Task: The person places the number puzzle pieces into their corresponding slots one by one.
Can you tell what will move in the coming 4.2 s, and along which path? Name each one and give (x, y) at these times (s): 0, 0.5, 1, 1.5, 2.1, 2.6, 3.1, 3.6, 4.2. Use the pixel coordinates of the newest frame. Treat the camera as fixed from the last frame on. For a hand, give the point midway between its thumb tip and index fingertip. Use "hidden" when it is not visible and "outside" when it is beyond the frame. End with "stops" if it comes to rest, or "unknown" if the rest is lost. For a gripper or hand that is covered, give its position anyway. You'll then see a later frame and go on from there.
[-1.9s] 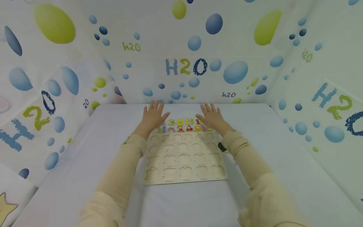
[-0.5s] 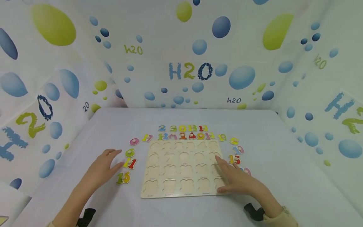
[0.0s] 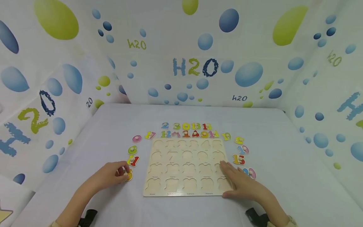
green and orange number 16 piece: (127, 177) (127, 175) (152, 180) (154, 185) stops
yellow and red number 11 piece: (133, 161) (133, 161) (133, 161) (133, 161) (133, 161) (133, 161) (137, 160) (156, 169) (156, 168)
left hand: (125, 176) (123, 176) (147, 179) (151, 184) (151, 185) (130, 157) (134, 160) (153, 168) (154, 169)

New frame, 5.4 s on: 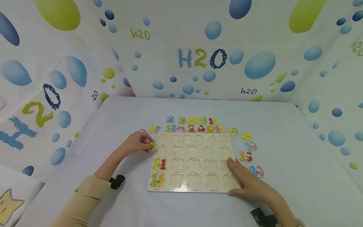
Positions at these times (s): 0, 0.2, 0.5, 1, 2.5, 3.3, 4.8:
green number 6 piece: (153, 146) (162, 149) stops
pink number 0 piece: (142, 131) (142, 131) (142, 131) (142, 131) (159, 135) (163, 139) (163, 139)
left hand: (147, 145) (156, 149) (158, 150) (157, 149) (155, 136) (160, 140) (153, 132)

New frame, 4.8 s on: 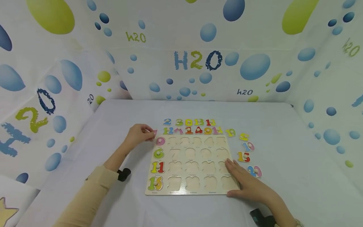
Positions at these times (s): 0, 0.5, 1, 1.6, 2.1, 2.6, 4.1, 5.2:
yellow and pink number 17 piece: (153, 134) (174, 177) (175, 183) stops
green and blue number 12 piece: (168, 131) (168, 131) (168, 131) (168, 131) (168, 131) (170, 131) (176, 167) (175, 167)
left hand: (151, 134) (168, 177) (170, 182) (172, 173) (161, 128) (164, 129) (172, 166) (178, 128)

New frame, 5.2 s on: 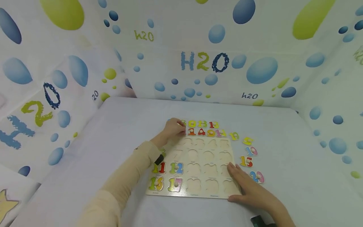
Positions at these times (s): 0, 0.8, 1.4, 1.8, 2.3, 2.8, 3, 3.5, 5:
pink number 7 piece: (182, 132) (176, 154) stops
red number 1 piece: (192, 132) (192, 132) (192, 132) (192, 132) (192, 133) (185, 133) (175, 141) stops
left hand: (181, 128) (176, 152) (175, 152) (176, 130) (190, 131) (183, 129) (173, 138) stops

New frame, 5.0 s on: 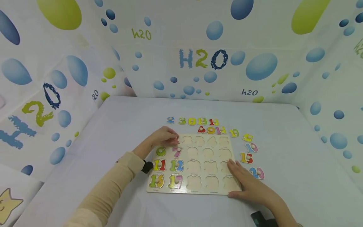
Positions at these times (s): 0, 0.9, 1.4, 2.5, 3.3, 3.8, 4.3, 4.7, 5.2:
blue number 2 piece: (171, 120) (171, 120) (171, 120) (188, 135) (188, 141) stops
green number 3 piece: (182, 121) (182, 121) (182, 121) (182, 121) (182, 121) (182, 121) (183, 123) (184, 122) (191, 128)
left hand: (174, 137) (171, 127) (168, 118) (184, 131) (184, 137) (179, 118) (179, 120) (181, 117) (189, 125)

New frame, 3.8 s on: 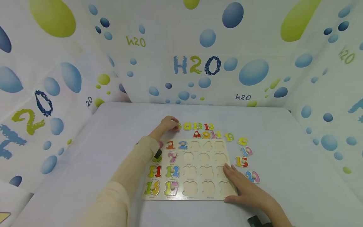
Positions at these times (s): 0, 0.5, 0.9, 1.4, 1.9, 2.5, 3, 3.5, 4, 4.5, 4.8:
green number 3 piece: (178, 126) (178, 127) (179, 126) (187, 133) (195, 145) stops
yellow number 8 piece: (188, 126) (188, 126) (188, 126) (188, 126) (188, 126) (188, 126) (188, 126) (188, 127) (189, 126) (189, 131) (189, 147)
left hand: (174, 123) (174, 125) (176, 122) (185, 130) (192, 142) (193, 143) (185, 129) (183, 125) (184, 125) (185, 128) (185, 144)

